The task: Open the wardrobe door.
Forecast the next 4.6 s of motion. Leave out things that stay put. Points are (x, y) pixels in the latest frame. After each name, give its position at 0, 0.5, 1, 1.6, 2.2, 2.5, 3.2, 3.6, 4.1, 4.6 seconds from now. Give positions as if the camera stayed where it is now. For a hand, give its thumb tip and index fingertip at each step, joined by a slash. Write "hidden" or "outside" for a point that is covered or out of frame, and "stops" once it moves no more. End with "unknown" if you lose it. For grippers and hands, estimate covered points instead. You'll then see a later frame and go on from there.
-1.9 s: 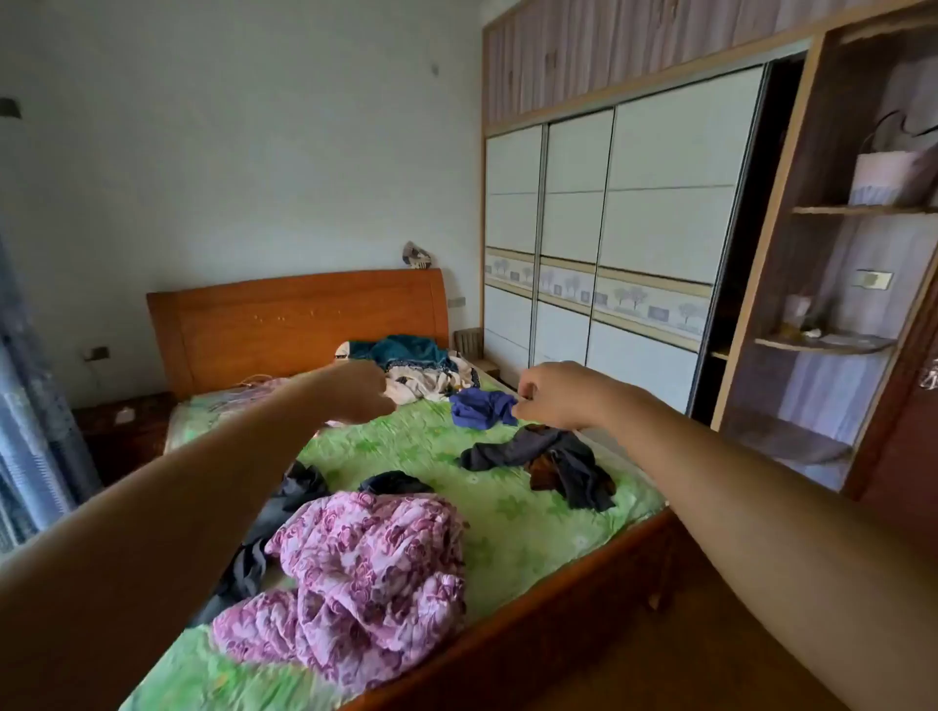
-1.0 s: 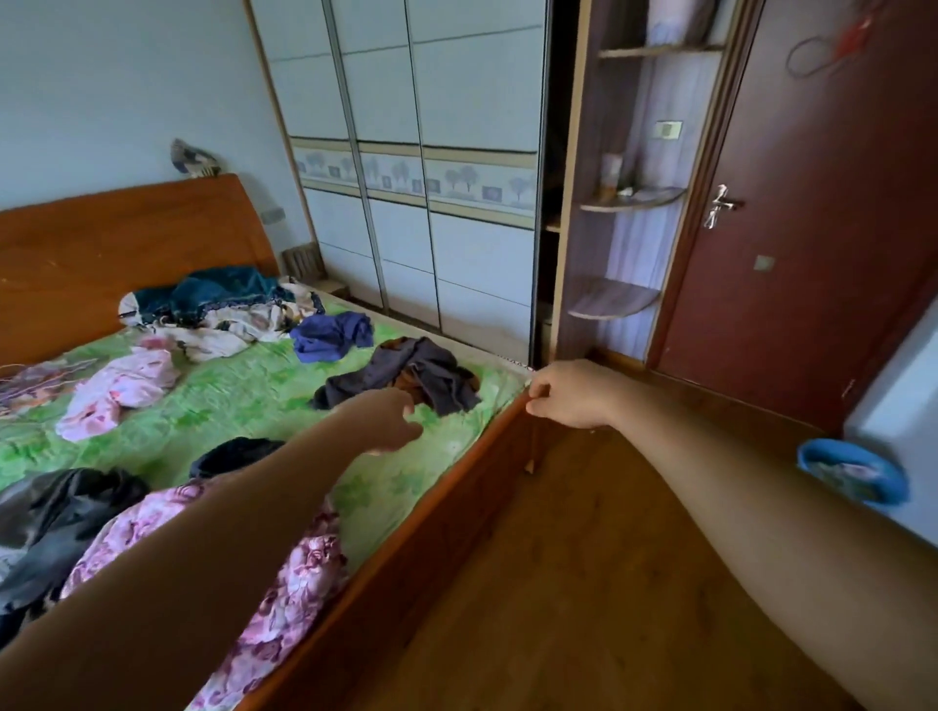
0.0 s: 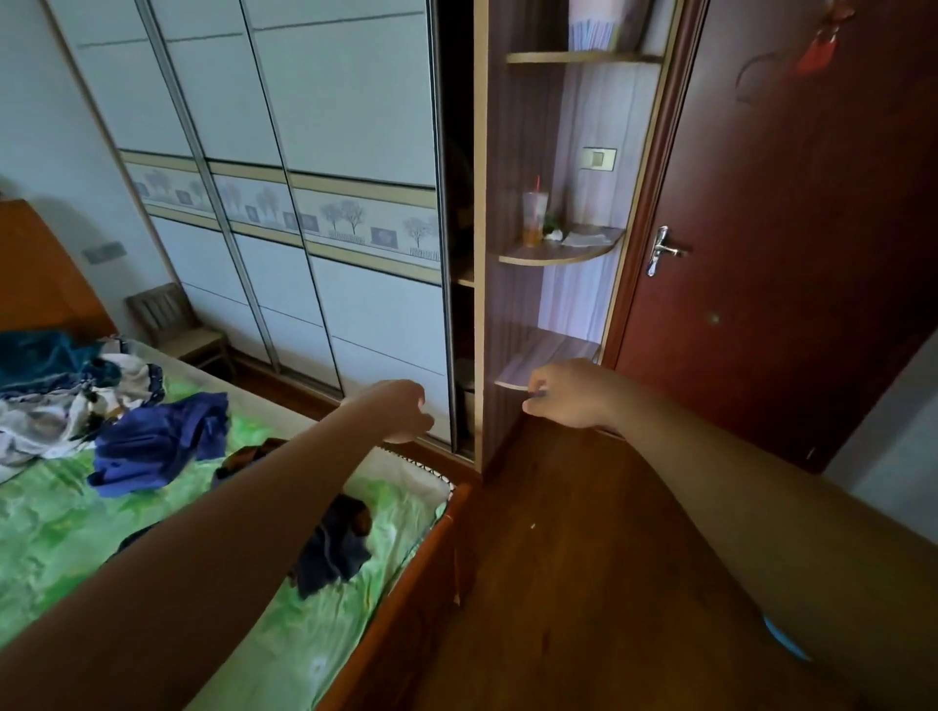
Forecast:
left hand: (430, 415)/(422, 396) (443, 325)/(434, 317) (433, 289)/(424, 296) (356, 275)/(350, 281) (282, 253)/(275, 260) (262, 257)/(254, 266) (253, 235)/(249, 241) (300, 230)/(300, 233) (337, 233)/(342, 234) (345, 214)/(352, 212)
right hand: (525, 402)/(533, 396) (504, 310)/(508, 310) (472, 266)/(469, 264) (394, 252)/(391, 254) (312, 242)/(309, 243) (298, 244)/(296, 247) (274, 219)/(278, 222) (306, 220)/(315, 222) (346, 226)/(358, 227) (354, 214)/(369, 213)

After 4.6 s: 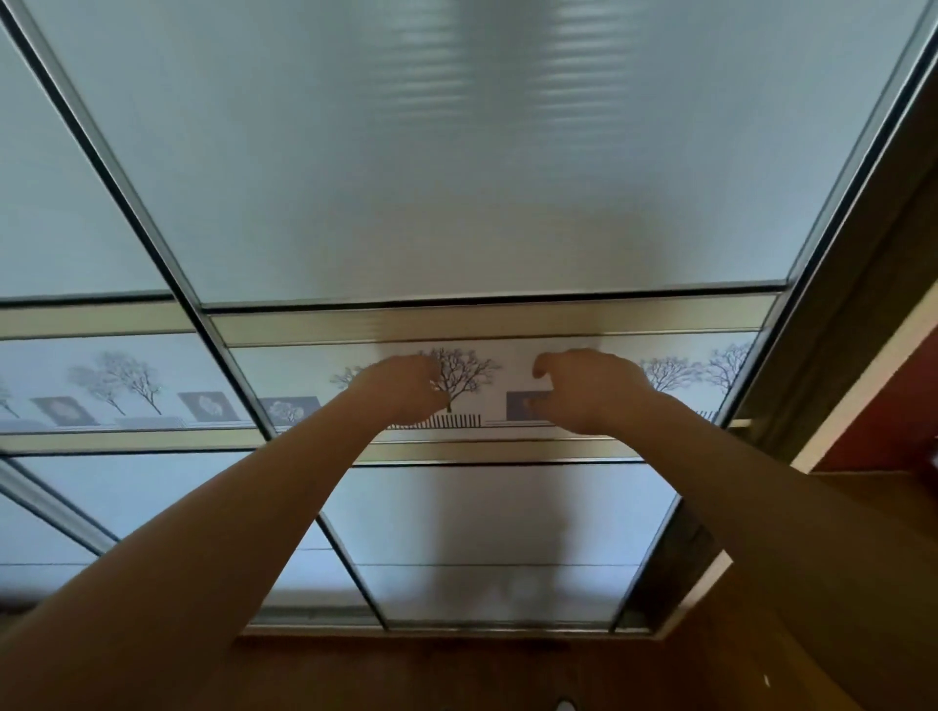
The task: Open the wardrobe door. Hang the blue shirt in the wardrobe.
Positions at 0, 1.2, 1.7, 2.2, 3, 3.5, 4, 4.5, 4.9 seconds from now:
white sliding wardrobe door with tree-pattern band: (484, 176) (558, 49) (469, 42) (249, 61) (3, 74) outside outside (21, 194) (21, 194)
left hand: (449, 390)/(441, 367) (856, 58)/outside (817, 15)/outside (574, 34)/outside (307, 53)/outside (239, 57)/outside (213, 93)/outside outside outside
right hand: (521, 398)/(533, 374) (792, 292)/(843, 200) (677, 282)/(723, 196) (521, 288)/(548, 225) (348, 296)/(359, 220) (298, 297)/(312, 229) (324, 317)/(313, 232) (235, 468)/(230, 450) (23, 698)/(36, 669)

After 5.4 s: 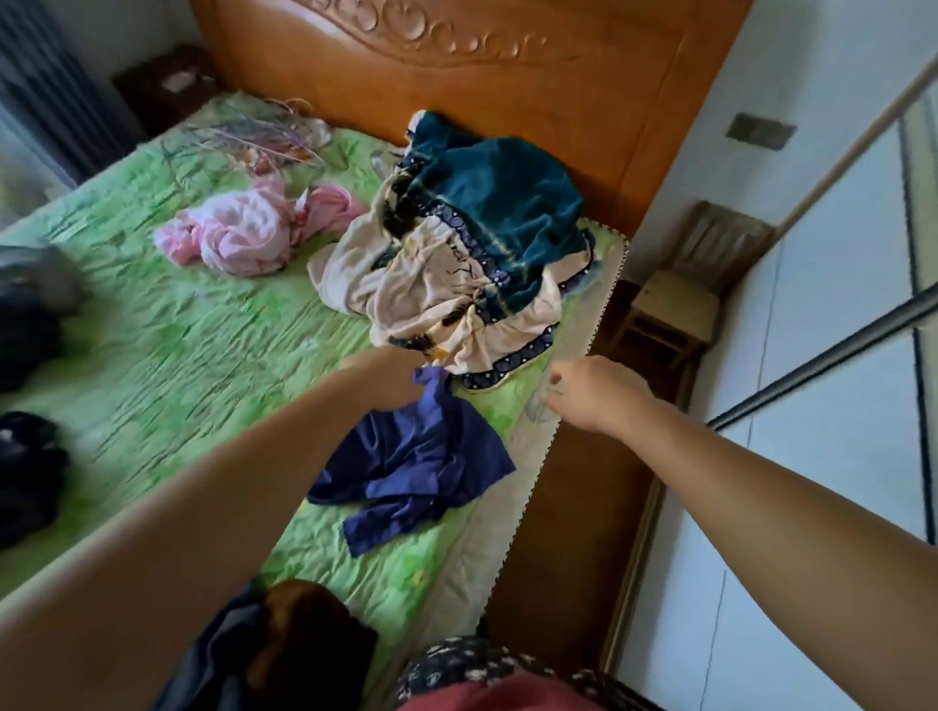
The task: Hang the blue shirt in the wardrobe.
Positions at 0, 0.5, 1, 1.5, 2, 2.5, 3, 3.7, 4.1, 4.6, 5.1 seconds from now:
blue short-sleeved shirt: (415, 462) (415, 462) (394, 438) (399, 439) (383, 362) (385, 274) (404, 227) (453, 246) (556, 269) (780, 379) outside
left hand: (421, 388)/(416, 370) (361, 483)/(365, 472) (391, 515)/(394, 497) (361, 421)/(366, 401) (249, 280)/(259, 269) (142, 125)/(169, 108) outside outside (500, 45)/(470, 38) outside/(716, 81) outside
right hand: (543, 389)/(555, 383) (437, 437)/(443, 428) (447, 486)/(436, 481) (393, 415)/(394, 398) (388, 202)/(373, 191) outside (487, 17)/outside (676, 27)/outside (774, 66)/(811, 101) outside unknown

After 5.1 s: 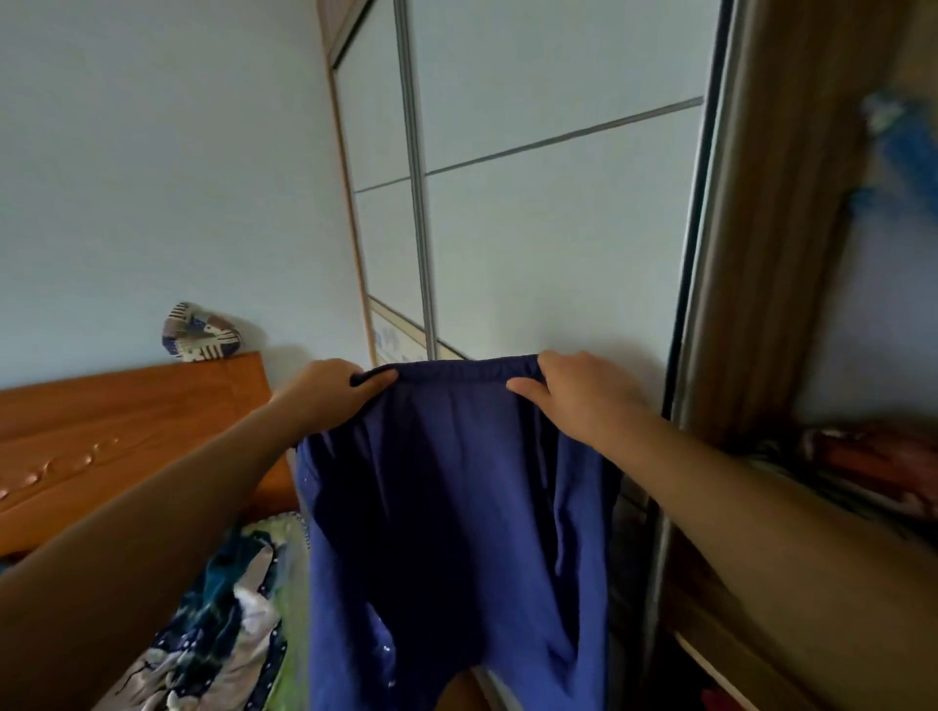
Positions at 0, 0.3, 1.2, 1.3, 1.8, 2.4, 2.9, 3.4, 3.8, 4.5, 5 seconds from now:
blue short-sleeved shirt: (457, 528) (531, 565) outside outside outside outside outside stops
left hand: (398, 374)/(350, 410) (494, 384)/(442, 413) outside outside outside (880, 455)/(872, 433) outside outside outside outside outside
right hand: (513, 380)/(552, 382) (616, 393)/(675, 420) outside unknown

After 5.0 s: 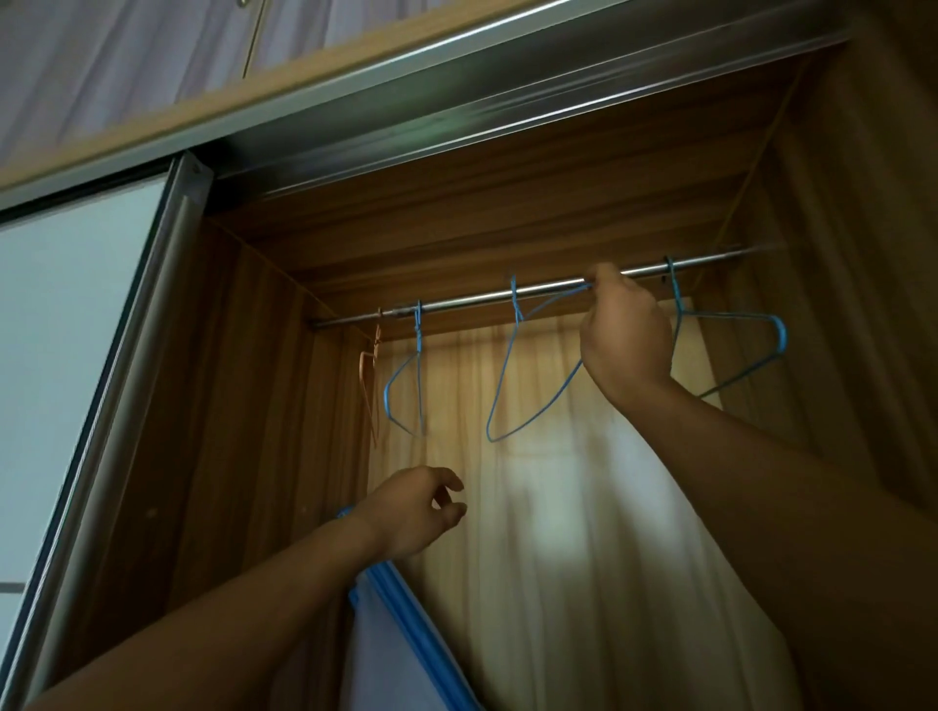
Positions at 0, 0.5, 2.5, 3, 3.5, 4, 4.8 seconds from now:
blue wire hanger: (535, 352) (543, 341) outside outside outside outside outside
left hand: (465, 499)/(463, 479) (468, 484)/(463, 460) outside outside outside outside outside
right hand: (613, 305)/(598, 274) (626, 291)/(608, 265) outside outside outside outside (546, 696)/outside

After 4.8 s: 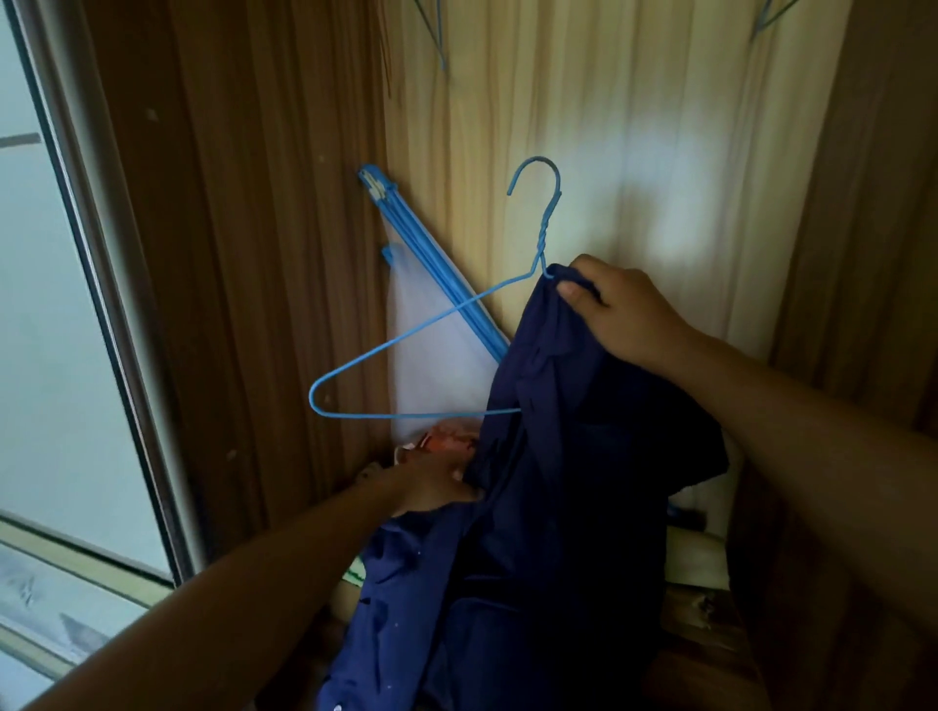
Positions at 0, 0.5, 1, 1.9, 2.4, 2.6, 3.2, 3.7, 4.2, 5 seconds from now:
blue short-sleeved shirt: (550, 528) (546, 478) (617, 375) (746, 208) (790, 141) (817, 130) (848, 182) (824, 235) (809, 253) (809, 253)
blue wire hanger: (506, 337) (565, 332) (602, 217) outside outside outside outside outside outside hidden
left hand: (482, 500)/(494, 478) (441, 305)/(442, 319) (555, 206)/(571, 177) outside outside outside outside (645, 105)/(668, 37) (501, 326)/(490, 325) (522, 650)/(521, 637)
right hand: (564, 287)/(581, 301) (614, 280)/(628, 283) (677, 108)/(702, 135) outside outside outside outside (692, 97)/(693, 107) (613, 299)/(634, 301) outside

